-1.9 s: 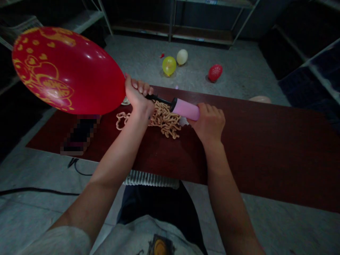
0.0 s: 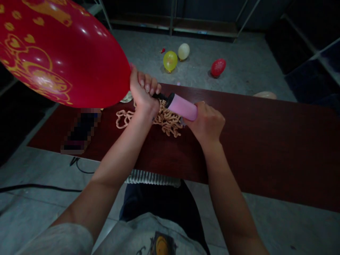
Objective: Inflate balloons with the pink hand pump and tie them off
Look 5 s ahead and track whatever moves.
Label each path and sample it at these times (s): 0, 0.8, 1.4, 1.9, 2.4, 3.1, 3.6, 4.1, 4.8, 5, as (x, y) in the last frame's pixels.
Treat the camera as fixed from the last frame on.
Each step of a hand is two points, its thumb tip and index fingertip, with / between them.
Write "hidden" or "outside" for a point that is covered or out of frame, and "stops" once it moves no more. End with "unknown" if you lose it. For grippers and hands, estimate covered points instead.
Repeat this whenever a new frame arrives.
red balloon with gold print: (61, 50) (67, 67) (12, 58) (63, 47) (32, 52) (23, 64) (63, 63) (24, 68) outside outside
pink hand pump: (181, 107) (183, 105) (185, 107) (179, 110) (179, 105) (192, 106) (179, 108) (176, 101) (186, 87) (186, 90)
left hand: (126, 62)/(141, 85) (120, 62)/(133, 84) (96, 53)/(114, 77) (136, 62)/(148, 88) (118, 61)/(132, 81) (97, 49)/(118, 79) (134, 65)/(145, 89) (101, 60)/(113, 83) outside/(131, 32) (151, 19)/(159, 52)
right hand: (186, 115)/(194, 110) (191, 112)/(197, 103) (192, 115)/(198, 108) (179, 118)/(188, 111) (182, 111)/(192, 107) (198, 114)/(205, 106) (183, 114)/(190, 109) (189, 109)/(193, 98) (191, 98)/(198, 90) (187, 99)/(194, 93)

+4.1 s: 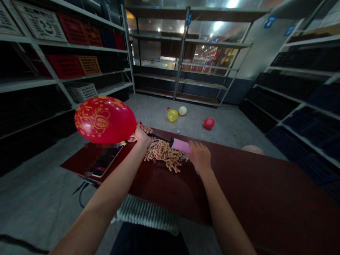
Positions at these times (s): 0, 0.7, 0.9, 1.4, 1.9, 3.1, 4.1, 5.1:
red balloon with gold print: (106, 120) (122, 89) (144, 97) (141, 95) (96, 100) (145, 86) hidden (128, 98)
pink hand pump: (178, 145) (184, 137) (185, 139) (183, 141) (175, 144) (181, 140) (184, 139) (179, 142)
left hand: (140, 119)/(142, 130) (156, 100)/(160, 112) (168, 108)/(171, 119) (167, 112)/(170, 123) (135, 110)/(140, 119) (168, 110)/(170, 121) unknown
right hand: (187, 152)/(189, 144) (188, 143)/(192, 139) (185, 144)/(190, 141) (182, 147)/(188, 143) (178, 150)/(184, 146) (180, 146)/(186, 145) (181, 146)/(187, 145) (179, 148)/(185, 145)

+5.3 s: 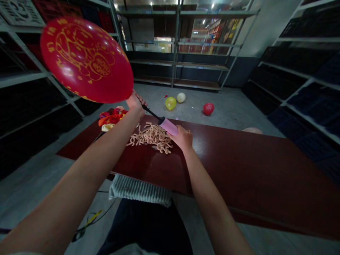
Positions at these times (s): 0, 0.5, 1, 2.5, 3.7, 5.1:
red balloon with gold print: (87, 59) (109, 33) (161, 52) (159, 36) (54, 42) (101, 70)
pink hand pump: (167, 125) (174, 122) (184, 121) (180, 120) (166, 125) (167, 124)
left hand: (134, 90)/(136, 97) (145, 50)/(148, 64) (182, 83)/(181, 92) (178, 51)/(177, 65) (125, 77)/(129, 86) (140, 90)/(142, 98)
right hand: (169, 133)/(175, 129) (170, 129)/(178, 128) (177, 125)/(184, 126) (175, 127)/(181, 127) (168, 133)/(174, 129) (168, 132)/(175, 128)

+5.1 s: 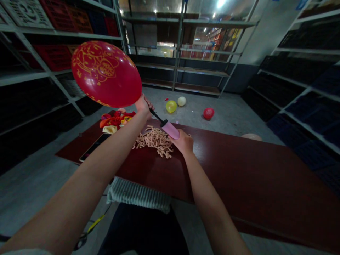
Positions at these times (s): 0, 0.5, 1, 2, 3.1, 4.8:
red balloon with gold print: (107, 74) (84, 27) (170, 45) (62, 36) (162, 48) hidden
pink hand pump: (169, 128) (171, 128) (183, 125) (168, 128) (181, 127) (181, 126)
left hand: (143, 94)/(145, 101) (139, 65)/(141, 76) (188, 72)/(185, 85) (130, 77)/(131, 87) (179, 95)/(178, 101) unknown
right hand: (170, 136)/(176, 132) (169, 136)/(177, 133) (176, 131)/(182, 131) (169, 136)/(175, 132) (174, 131)/(181, 132) (176, 130)/(181, 131)

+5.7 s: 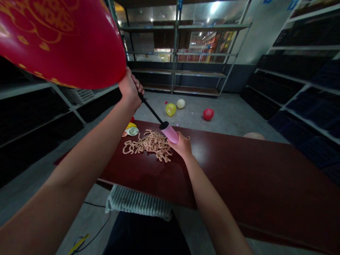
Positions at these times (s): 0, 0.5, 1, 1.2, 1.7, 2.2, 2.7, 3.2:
red balloon with gold print: (61, 39) (170, 47) (125, 57) (100, 87) (47, 28) (161, 64) (112, 84) (56, 71)
pink hand pump: (168, 132) (182, 127) (171, 130) (165, 133) (167, 132) (179, 129) (167, 133) (163, 133)
left hand: (127, 67)/(132, 81) (187, 85)/(185, 94) (159, 101)/(158, 106) (140, 103)/(140, 109) (127, 73)/(130, 85) (179, 97)/(178, 104) (150, 105)/(150, 110) (124, 91)/(124, 98)
right hand: (169, 140)/(173, 135) (175, 134)/(180, 134) (170, 139)/(176, 135) (168, 142)/(173, 136) (168, 141)/(172, 137) (174, 135)/(179, 135) (169, 141)/(173, 136) (167, 142)/(171, 137)

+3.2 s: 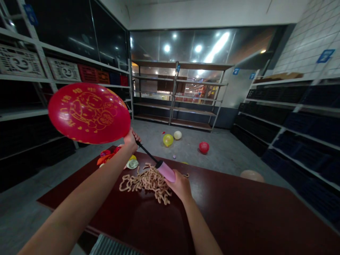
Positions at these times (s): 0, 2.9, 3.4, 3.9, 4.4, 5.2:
red balloon with gold print: (89, 113) (182, 145) (179, 151) (186, 152) (212, 148) (195, 152)
pink hand pump: (164, 169) (152, 199) stops
short beige string: hidden hidden hidden hidden (178, 173) (173, 165)
right hand: (167, 179)/(171, 173) (172, 173)/(170, 168) (173, 173)/(169, 174) (175, 172)/(171, 172) (187, 167)/(185, 164) (181, 168)/(179, 166)

